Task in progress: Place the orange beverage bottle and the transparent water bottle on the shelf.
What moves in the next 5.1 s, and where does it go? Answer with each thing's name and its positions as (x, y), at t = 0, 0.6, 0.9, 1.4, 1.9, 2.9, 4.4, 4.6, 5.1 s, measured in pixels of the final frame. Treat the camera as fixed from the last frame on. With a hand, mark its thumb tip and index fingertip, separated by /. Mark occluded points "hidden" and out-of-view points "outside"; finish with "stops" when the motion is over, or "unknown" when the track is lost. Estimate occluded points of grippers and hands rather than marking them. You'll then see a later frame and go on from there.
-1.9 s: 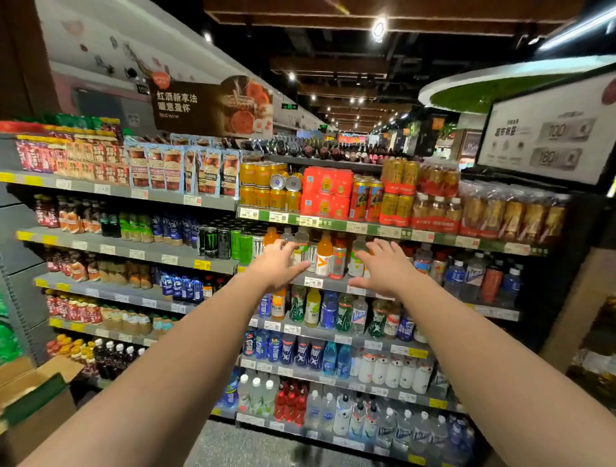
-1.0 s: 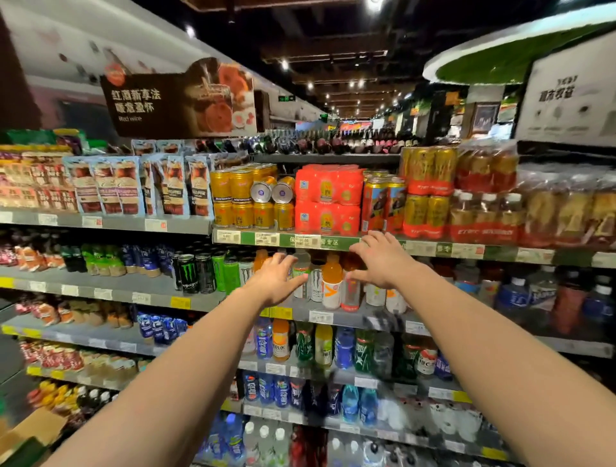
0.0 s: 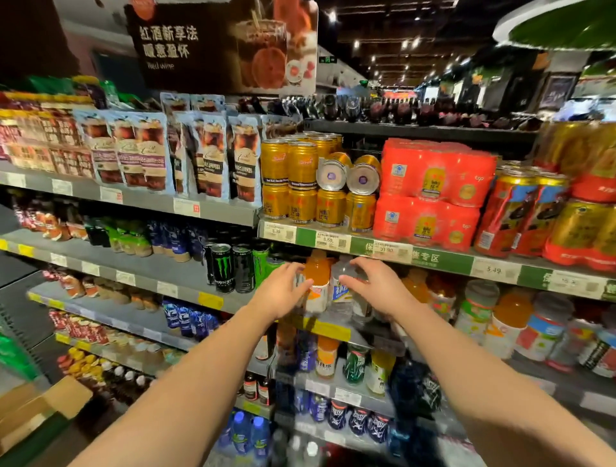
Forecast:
orange drink bottle with white cap: (317, 281) (317, 281) (316, 278) (316, 278) (319, 290) (308, 285) (253, 294) (255, 294) (278, 293)
white Monster can: (387, 296) (387, 296) (387, 296) (387, 296) (389, 297) (386, 309) (311, 282) stops
left hand: (311, 279)/(303, 266) (311, 279)/(302, 265) (326, 276)/(309, 269) (326, 284)/(313, 270) (327, 299)/(317, 278) (321, 291)/(307, 271) (258, 290)/(249, 285) (260, 290)/(250, 290) (283, 289)/(274, 285)
right hand: (339, 278)/(349, 263) (338, 296)/(353, 300) (339, 294)/(350, 297) (368, 293)/(372, 298) (378, 296)/(392, 288) (372, 309)/(387, 305) (299, 273)/(319, 263) (300, 274)/(319, 267) (309, 279)/(320, 269)

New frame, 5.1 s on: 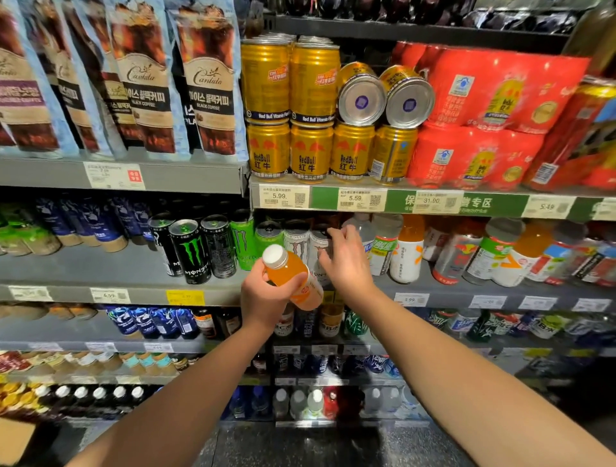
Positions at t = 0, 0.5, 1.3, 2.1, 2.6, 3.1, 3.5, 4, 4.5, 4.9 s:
orange drink bottle with white cap: (293, 277) (341, 282) (385, 278) (412, 252) stops
orange drink bottle with white cap: (408, 249) (408, 249) (418, 251) (438, 248) (441, 248) (443, 256) stops
clear water bottle with blue and white label: (362, 237) (362, 237) (362, 237) (362, 237) (362, 237) (362, 237) (366, 244) (387, 254) (556, 296) outside
left hand: (303, 273)/(285, 268) (355, 279)/(333, 275) (402, 278)/(385, 266) (435, 249)/(404, 234) (440, 243)/(410, 233) (385, 242)/(345, 227) (383, 247)/(349, 229) (410, 261)/(368, 239) (573, 298)/(524, 274) outside
right hand: (323, 249)/(331, 233) (404, 255)/(422, 248) (415, 262)/(421, 256) (429, 265)/(447, 254) (433, 268)/(458, 250) (435, 265)/(465, 253) (427, 269)/(453, 260) (450, 267)/(473, 261) (588, 285)/(606, 279) outside

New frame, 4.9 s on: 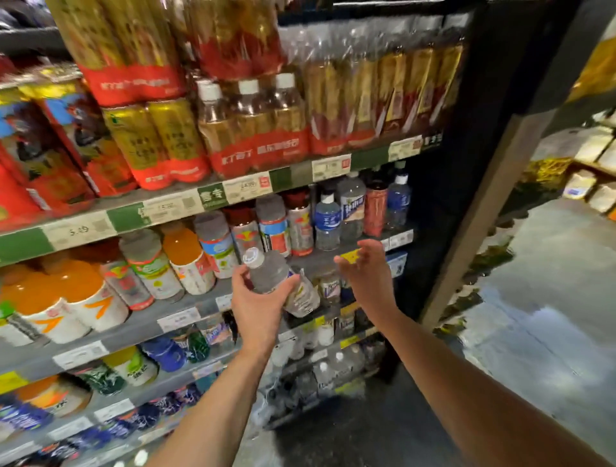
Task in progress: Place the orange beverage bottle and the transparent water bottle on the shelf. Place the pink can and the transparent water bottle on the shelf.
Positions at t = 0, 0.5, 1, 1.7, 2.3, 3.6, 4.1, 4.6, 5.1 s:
clear water bottle with blue and white label: (280, 281) (320, 247) (327, 234) (343, 237) (369, 214) (371, 210) (371, 210) hidden hidden
pink Monster can: (375, 208) (375, 208) (376, 204) (378, 208) (431, 217) (350, 238) (169, 329) outside outside
left hand: (297, 273)/(257, 263) (336, 240)/(303, 225) (344, 224)/(312, 214) (367, 226)/(335, 218) (403, 198)/(366, 188) (365, 252)/(345, 227) (176, 335)/(150, 318) outside outside
right hand: (335, 259)/(356, 247) (368, 235)/(382, 230) (373, 208)/(387, 187) (373, 211)/(383, 195) (429, 221)/(448, 199) (347, 244)/(353, 213) (154, 338)/(147, 303) (45, 347)/(56, 331) outside/(4, 306)

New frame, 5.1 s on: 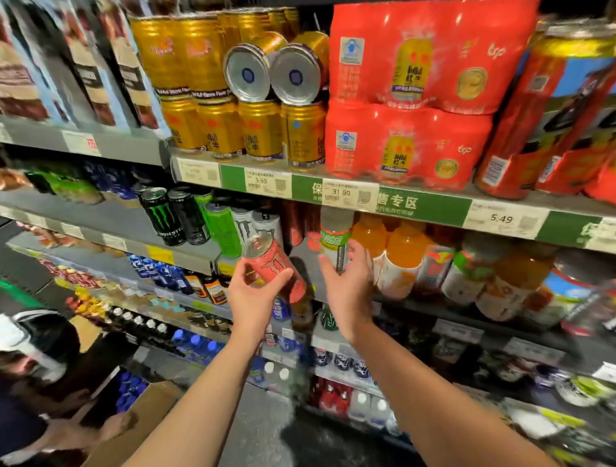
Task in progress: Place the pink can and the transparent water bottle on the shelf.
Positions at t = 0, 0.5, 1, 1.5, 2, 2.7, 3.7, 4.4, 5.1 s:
pink Monster can: (275, 267) (257, 251) (254, 246) (284, 243) (295, 238) (295, 235) (296, 239) (290, 240) (290, 240)
clear bottle with green label: (335, 238) (330, 239) (325, 238) (343, 257) (363, 263) (371, 277) (366, 293) (494, 318) outside
left hand: (291, 270)/(271, 260) (263, 263)/(247, 243) (255, 259)/(246, 239) (293, 257)/(276, 238) (307, 249)/(284, 230) (305, 246)/(279, 231) (303, 256)/(285, 248) (420, 286)/(398, 273) (554, 296)/(507, 261)
right hand: (323, 255)/(350, 240) (306, 237)/(335, 242) (306, 232)/(339, 233) (310, 257)/(352, 256) (331, 274)/(370, 252) (343, 294)/(375, 273) (335, 300)/(371, 288) (460, 329)/(498, 312) (587, 380)/outside

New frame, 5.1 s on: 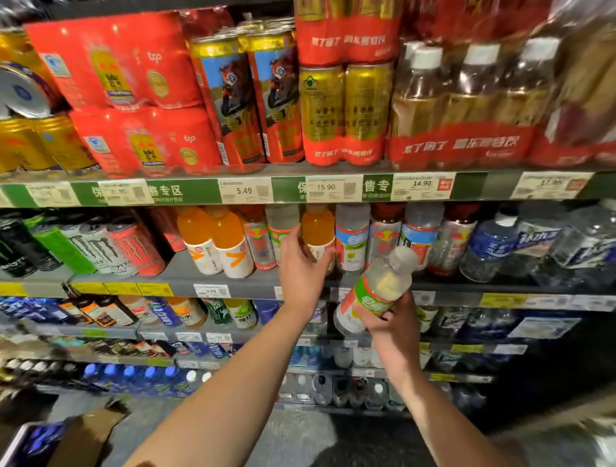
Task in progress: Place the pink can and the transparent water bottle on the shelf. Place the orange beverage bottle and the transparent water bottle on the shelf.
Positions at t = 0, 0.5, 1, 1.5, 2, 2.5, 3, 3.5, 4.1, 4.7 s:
clear bottle with green label: (375, 291) (383, 295) (369, 273) (319, 241) stops
orange drink bottle with white cap: (319, 237) (322, 235) (302, 255) (244, 264) (203, 269) (154, 269) (166, 241) stops
left hand: (334, 246)/(301, 225) (340, 242)/(306, 228) (326, 263)/(294, 239) (250, 266)/(218, 248) (202, 268)/(178, 260) (160, 265)/(124, 266) (171, 236)/(142, 226) (168, 237)/(144, 224) (183, 247)/(166, 232) (191, 245)/(174, 247)
right hand: (352, 306)/(379, 279) (360, 313)/(386, 288) (345, 289)/(373, 264) (298, 258)/(319, 238) (300, 252)/(328, 234) (255, 263)/(274, 249) (219, 260)/(234, 250) (213, 252)/(231, 246) (234, 245)/(272, 241) (243, 251)/(273, 232)

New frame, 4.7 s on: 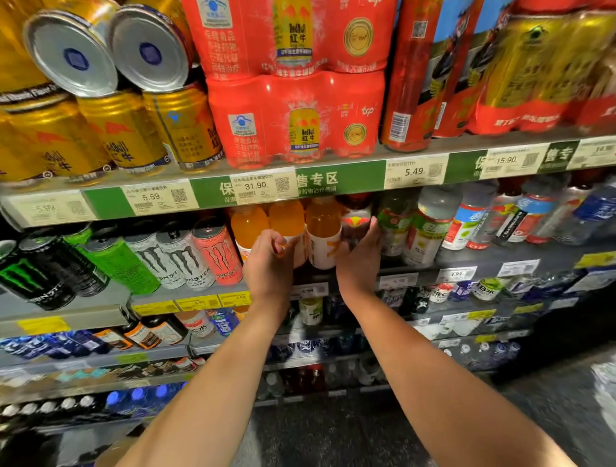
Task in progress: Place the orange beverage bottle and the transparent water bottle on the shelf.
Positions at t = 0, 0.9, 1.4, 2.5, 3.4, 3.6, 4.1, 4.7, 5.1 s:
red-capped bottle with silver label: (355, 224) (358, 226) (436, 242) outside outside outside outside (581, 214) (532, 212)
clear bottle with light blue and red label: (528, 212) (528, 212) (528, 212) (528, 212) (534, 203) (534, 202) (535, 203) (528, 231) (478, 231)
left hand: (290, 243)/(281, 247) (328, 239)/(304, 226) (355, 244)/(341, 236) (550, 231)/(514, 217) (556, 207)/(520, 205) (555, 208)/(522, 201) (558, 208)/(521, 200) (568, 235)/(507, 223) (508, 245)/(471, 223)
right hand: (347, 243)/(377, 218) (335, 238)/(373, 224) (422, 250)/(432, 236) (599, 268)/outside outside outside outside (567, 232)/(578, 214) (519, 219)/(540, 201)

